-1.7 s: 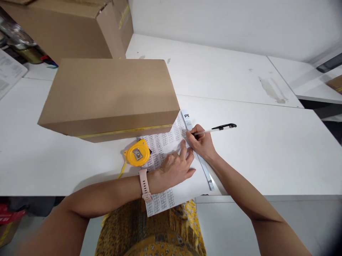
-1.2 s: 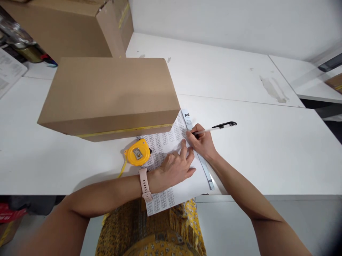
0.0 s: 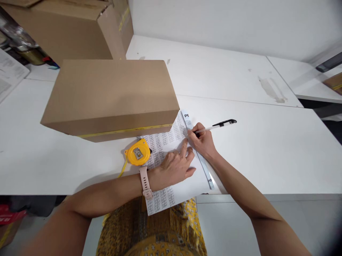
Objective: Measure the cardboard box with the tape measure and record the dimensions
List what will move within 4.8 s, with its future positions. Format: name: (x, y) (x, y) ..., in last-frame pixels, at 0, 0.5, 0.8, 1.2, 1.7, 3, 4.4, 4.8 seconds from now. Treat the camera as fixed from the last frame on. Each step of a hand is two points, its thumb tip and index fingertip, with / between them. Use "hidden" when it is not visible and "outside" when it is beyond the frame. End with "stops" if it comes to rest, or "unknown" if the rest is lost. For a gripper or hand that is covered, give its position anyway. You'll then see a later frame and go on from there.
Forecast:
yellow tape measure: (138, 153) (138, 153) (138, 153) (138, 153) (138, 153) (141, 152) outside (23, 79)
black and white pen: (215, 127) (214, 126) (216, 125) (215, 125) (215, 125) (203, 143) stops
left hand: (193, 168)/(189, 149) (193, 167)/(190, 149) (194, 168)/(189, 149) (193, 168)/(189, 149) (193, 167)/(189, 149) (154, 158)/(151, 148) outside outside/(20, 72)
right hand: (188, 132)/(194, 136) (187, 132)/(193, 136) (189, 131)/(195, 135) (188, 131)/(194, 135) (189, 131)/(195, 135) (212, 125)/(204, 113) (171, 76)/(177, 80) (158, 78)/(163, 80)

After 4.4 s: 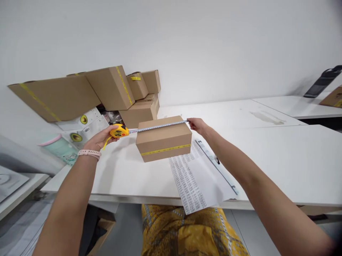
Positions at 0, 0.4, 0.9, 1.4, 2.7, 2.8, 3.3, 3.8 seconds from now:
small cardboard box with yellow tape: (163, 138) (163, 138) (163, 138) (163, 138) (163, 138) (163, 138) (168, 130) (167, 130)
yellow tape measure: (119, 132) (127, 130) (128, 131) (159, 178) (138, 168) (137, 168) (135, 147) (175, 186)
left hand: (121, 128)/(122, 128) (128, 127)/(129, 128) (128, 126)/(130, 128) (161, 176)/(165, 166) (146, 165)/(137, 157) (142, 164)/(136, 159) (141, 145)/(136, 137) (180, 186)/(179, 170)
right hand: (186, 120)/(189, 121) (180, 122)/(182, 122) (180, 122)/(184, 127) (173, 110)/(174, 114) (188, 108)/(185, 116) (190, 122)/(187, 124) (183, 111)/(185, 114) (185, 114)/(178, 114)

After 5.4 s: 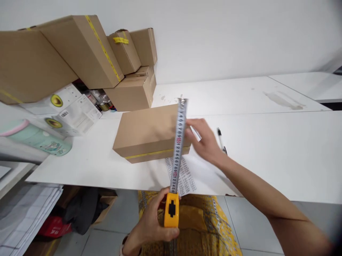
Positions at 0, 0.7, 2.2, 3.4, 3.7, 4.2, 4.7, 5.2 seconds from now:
small cardboard box with yellow tape: (151, 133) (151, 133) hidden (179, 114) stops
yellow tape measure: hidden (189, 205) (175, 149) stops
black and white pen: (222, 142) (222, 142) (222, 142) (223, 139) (277, 127) (215, 135) (230, 137) (213, 138)
printed paper sheet: (197, 169) (197, 169) (191, 160) (198, 167) stops
right hand: (186, 131)/(177, 122) (196, 183)/(187, 175) (196, 175)/(191, 161) (218, 138)/(219, 134) (257, 134)/(248, 130) (207, 135)/(199, 139) (210, 136)/(214, 140) (198, 141)/(200, 142)

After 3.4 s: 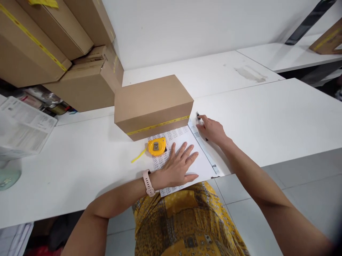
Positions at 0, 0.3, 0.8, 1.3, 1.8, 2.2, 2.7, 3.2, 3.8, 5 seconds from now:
black and white pen: (202, 125) (252, 107) (192, 127) (208, 123) (192, 128) (185, 130) stops
left hand: (198, 177)/(197, 153) (198, 177)/(197, 154) (198, 177)/(197, 153) (198, 174)/(197, 154) (197, 171)/(195, 152) (195, 168)/(190, 153) (192, 164)/(188, 156) stops
right hand: (198, 124)/(199, 119) (232, 116)/(224, 112) (185, 127)/(178, 131) (189, 124)/(193, 127) (178, 133)/(180, 133) (172, 135)/(176, 137) (172, 137)/(177, 140) stops

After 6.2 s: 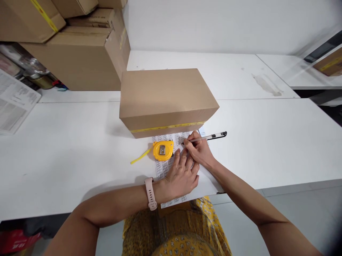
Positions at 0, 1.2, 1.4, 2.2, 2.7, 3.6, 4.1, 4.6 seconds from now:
yellow tape measure: (163, 150) (163, 150) (163, 150) (163, 150) (163, 150) (177, 158) (155, 138) (55, 104)
black and white pen: (205, 138) (205, 138) (205, 138) (205, 138) (222, 141) (210, 150) stops
left hand: (198, 175)/(196, 160) (198, 175)/(195, 160) (198, 175)/(195, 160) (198, 175)/(196, 159) (197, 174)/(196, 159) (183, 163)/(176, 147) (165, 142)/(153, 120) (67, 83)/(66, 92)
right hand: (184, 140)/(189, 144) (184, 140)/(190, 144) (184, 140)/(190, 144) (185, 140)/(190, 143) (216, 132)/(210, 130) (201, 147)/(190, 143) (220, 109)/(225, 117) (209, 79)/(212, 86)

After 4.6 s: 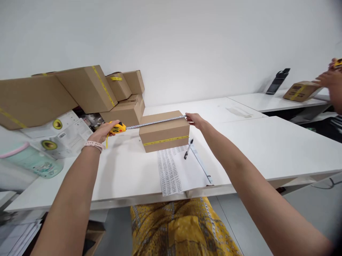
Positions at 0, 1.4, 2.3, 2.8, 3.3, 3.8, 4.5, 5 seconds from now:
small cardboard box with yellow tape: (164, 131) (164, 131) (164, 131) (164, 131) (163, 125) (165, 117) (164, 117) (163, 119)
yellow tape measure: (118, 129) (165, 167) (172, 149) (142, 150) (136, 133) (166, 147) (172, 154) (169, 157)
left hand: (122, 122)/(119, 126) (160, 153)/(169, 161) (167, 131)/(175, 141) (144, 144)/(141, 144) (136, 126)/(137, 129) (168, 140)/(168, 143) (174, 148)/(174, 148) (170, 154)/(170, 152)
right hand: (185, 114)/(187, 116) (163, 110)/(167, 113) (163, 111)/(164, 114) (184, 102)/(183, 107) (178, 106)/(180, 110) (176, 98)/(175, 104) (170, 105)/(164, 102) (169, 108)/(167, 101)

